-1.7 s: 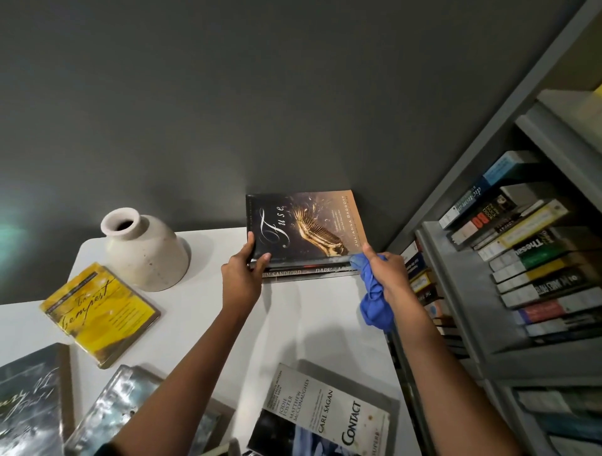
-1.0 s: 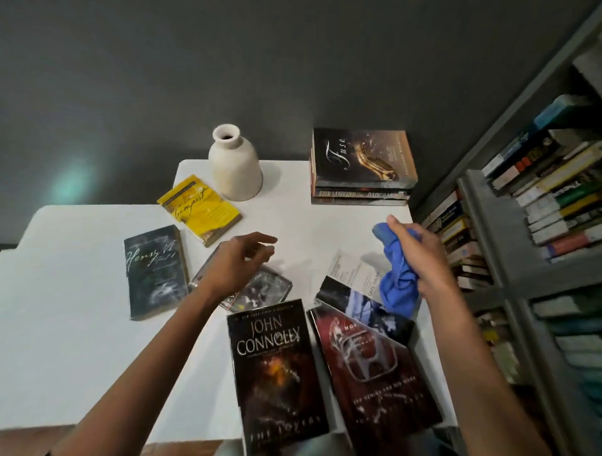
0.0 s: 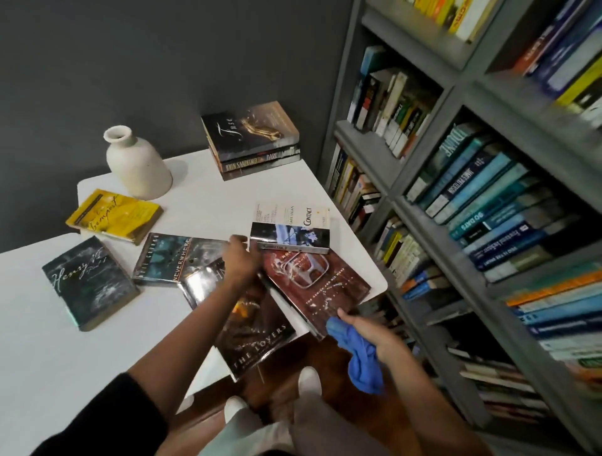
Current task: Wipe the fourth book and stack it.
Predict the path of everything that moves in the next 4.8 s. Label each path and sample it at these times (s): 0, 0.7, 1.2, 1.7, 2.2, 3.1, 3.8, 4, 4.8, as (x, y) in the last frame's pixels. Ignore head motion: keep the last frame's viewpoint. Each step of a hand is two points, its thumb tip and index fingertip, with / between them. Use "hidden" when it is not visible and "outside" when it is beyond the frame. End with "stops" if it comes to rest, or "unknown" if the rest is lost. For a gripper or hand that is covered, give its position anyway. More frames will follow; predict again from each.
blue cloth: (360, 357) (381, 329) (394, 327) (412, 281) (390, 231) (331, 198) (316, 186) (320, 184) (314, 201)
red book 'The Honda Myth': (314, 285) (320, 269) (333, 267) (328, 233) (289, 230) (281, 223) (288, 222) (285, 217) (280, 212)
white and blue book 'Contact': (291, 228) (278, 213) (267, 204) (315, 162) (315, 162) hidden hidden hidden hidden
left hand: (254, 239)/(246, 242) (244, 219)/(238, 226) (238, 223)/(221, 230) (302, 196)/(293, 215) (239, 223)/(260, 227) (230, 214)/(241, 222) (235, 214)/(246, 214) (238, 206)/(241, 211) (226, 205)/(233, 210)
right hand: (331, 315)/(334, 334) (356, 293)/(353, 302) (370, 291)/(382, 302) (387, 250)/(403, 257) (367, 180)/(358, 206) (317, 190)/(319, 179) (305, 181)/(309, 166) (309, 185)/(312, 168) (302, 203)/(304, 187)

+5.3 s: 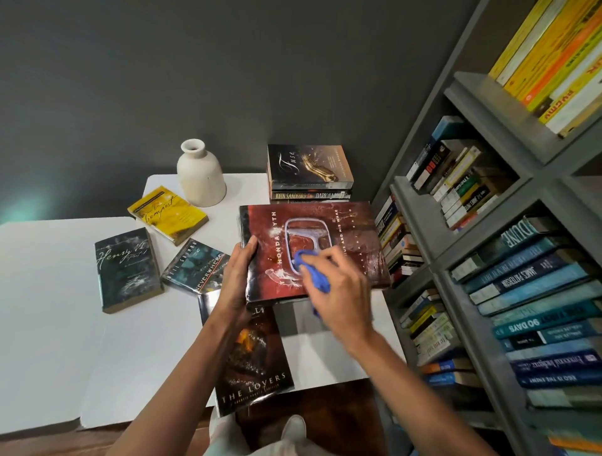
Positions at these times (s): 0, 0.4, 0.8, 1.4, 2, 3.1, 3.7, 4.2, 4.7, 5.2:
blue cloth: (313, 273) (288, 268) (297, 263) (280, 286) (289, 266) (308, 259) (319, 231) (289, 228) (275, 238) (280, 251)
red book 'The Honda Myth': (313, 250) (315, 247) (304, 247) (300, 240) (302, 239) (308, 254) (309, 262) (318, 267) (319, 273) (316, 273)
left hand: (259, 234)/(263, 241) (265, 236)/(270, 241) (253, 236)/(260, 242) (247, 235)/(260, 240) (250, 232)/(263, 238) (258, 239)/(262, 238) (262, 245)/(265, 244) (268, 249)/(276, 245) stops
right hand: (301, 270)/(304, 256) (275, 256)/(276, 243) (284, 262)/(288, 245) (268, 289)/(265, 273) (275, 265)/(277, 250) (295, 252)/(297, 242) (306, 222)/(311, 212) (278, 221)/(282, 209) (266, 236)/(266, 221) (268, 248)/(265, 232)

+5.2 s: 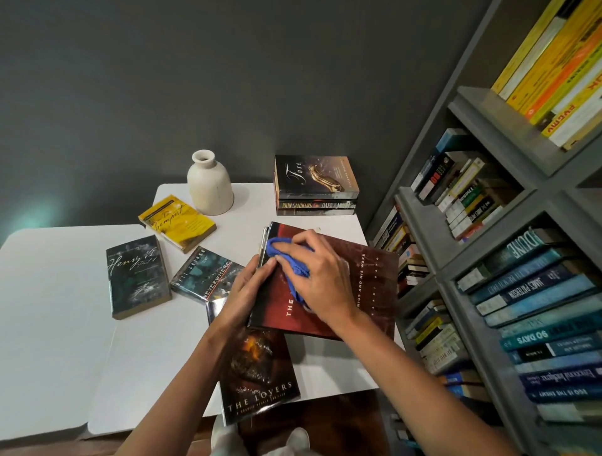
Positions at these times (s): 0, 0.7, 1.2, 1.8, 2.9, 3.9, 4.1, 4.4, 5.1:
blue cloth: (289, 260) (302, 254) (369, 280) (348, 250) (278, 280) (377, 228) (318, 263) (280, 255) (353, 299)
red book 'The Honda Myth': (324, 281) (328, 274) (315, 269) (308, 273) (318, 265) (305, 253) (305, 250) (303, 259) (232, 255)
left hand: (277, 258)/(286, 252) (277, 256)/(283, 251) (268, 256)/(267, 249) (245, 234)/(279, 243) (253, 238)/(289, 253) (236, 239)/(263, 238) (231, 235)/(267, 236) (237, 235)/(280, 243) (163, 220)/(209, 228)
right hand: (278, 256)/(275, 241) (296, 248)/(297, 234) (350, 252)/(361, 241) (338, 245)/(342, 234) (269, 282)/(265, 266) (367, 222)/(371, 210) (307, 258)/(308, 246) (271, 258)/(273, 244) (343, 232)/(316, 259)

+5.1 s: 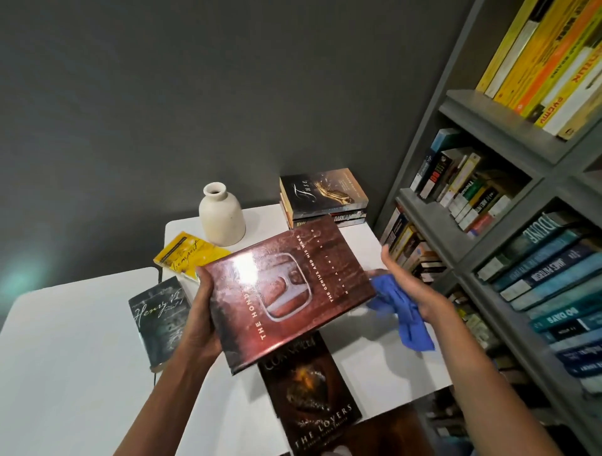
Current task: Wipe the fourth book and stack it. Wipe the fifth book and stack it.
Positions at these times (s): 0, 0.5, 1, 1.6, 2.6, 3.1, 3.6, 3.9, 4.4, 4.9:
blue cloth: (402, 310) (395, 311) (402, 243) (385, 207) (374, 198) (379, 215) (379, 303) (375, 371) (374, 376) (371, 362)
red book 'The Honda Myth': (287, 289) (295, 264) (336, 195) (330, 170) (331, 174) (332, 174) (327, 179) stops
dark John Connolly book 'The Lovers': (307, 387) (307, 387) (307, 387) (307, 387) (307, 387) (307, 387) (307, 387) (304, 378) (304, 375) (292, 302)
left hand: (206, 264)/(252, 264) (250, 244)/(273, 259) (309, 228)/(300, 212) (300, 195)/(294, 186) (303, 211)/(292, 183) (302, 215)/(290, 184) (276, 294)/(272, 292) (251, 334)/(247, 347) (250, 325)/(267, 336) (223, 292)/(247, 287)
right hand: (379, 246)/(356, 276) (362, 274)/(356, 279) (379, 210)/(373, 220) (363, 178)/(366, 194) (360, 199)/(368, 196) (365, 206)/(375, 203) (345, 288)/(356, 288) (330, 361)/(335, 360) (335, 357)/(333, 353) (350, 310)/(342, 312)

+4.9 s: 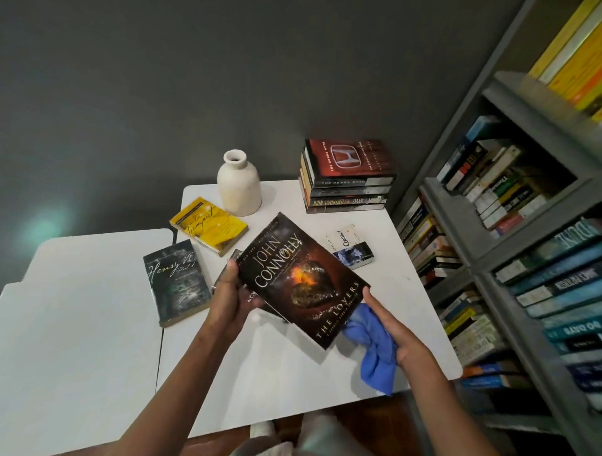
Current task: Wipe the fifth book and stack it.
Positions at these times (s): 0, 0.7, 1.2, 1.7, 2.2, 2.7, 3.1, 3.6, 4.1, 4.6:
blue cloth: (373, 346) (393, 308) (335, 265) (350, 239) (339, 233) (359, 273) (334, 273) (334, 268) (332, 254) (269, 289)
dark John Connolly book 'The Lovers': (301, 278) (292, 274) (297, 270) (298, 266) (303, 267) (295, 258) (297, 241) (299, 243) (303, 242) (311, 233)
left hand: (234, 260)/(258, 257) (255, 246)/(264, 245) (256, 246)/(265, 245) (249, 246)/(263, 246) (258, 242)/(272, 247) (248, 236)/(262, 234) (248, 220)/(261, 221) (248, 225)/(262, 225) (254, 226)/(267, 224) (257, 216)/(267, 218)
right hand: (359, 293)/(351, 294) (365, 261)/(363, 277) (323, 261)/(324, 248) (339, 238)/(343, 226) (324, 227)/(330, 213) (349, 267)/(351, 252) (324, 268)/(324, 253) (324, 262)/(324, 247) (323, 245)/(325, 233) (262, 281)/(257, 267)

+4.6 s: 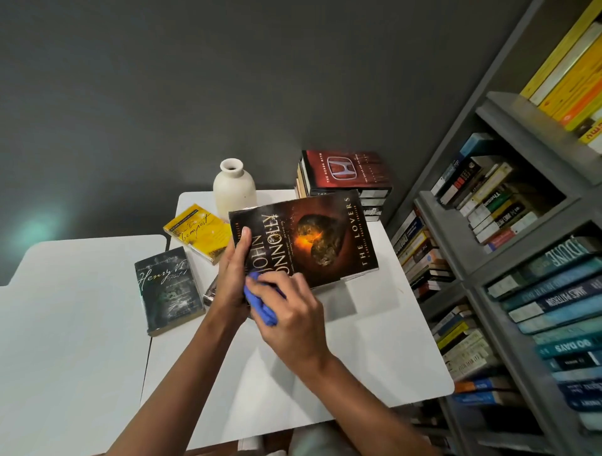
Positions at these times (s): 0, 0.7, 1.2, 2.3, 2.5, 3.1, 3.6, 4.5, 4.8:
blue cloth: (260, 301) (298, 258) (304, 238) (268, 235) (272, 250) (248, 299) (318, 262) (336, 243) (281, 283)
dark John Connolly book 'The Lovers': (304, 244) (296, 262) (297, 270) (311, 272) (307, 274) (308, 259) (294, 237) (288, 233) (292, 227)
left hand: (251, 226)/(261, 228) (248, 234)/(262, 237) (255, 235)/(269, 237) (249, 228)/(277, 229) (251, 230)/(275, 234) (238, 227)/(271, 236) (226, 219)/(266, 218) (223, 239)/(248, 237) (238, 238)/(271, 238)
right hand: (253, 292)/(249, 278) (286, 254)/(285, 243) (293, 234)/(292, 218) (261, 230)/(257, 216) (267, 249)/(260, 229) (243, 296)/(236, 272) (312, 255)/(308, 236) (327, 236)/(326, 218) (274, 277)/(270, 255)

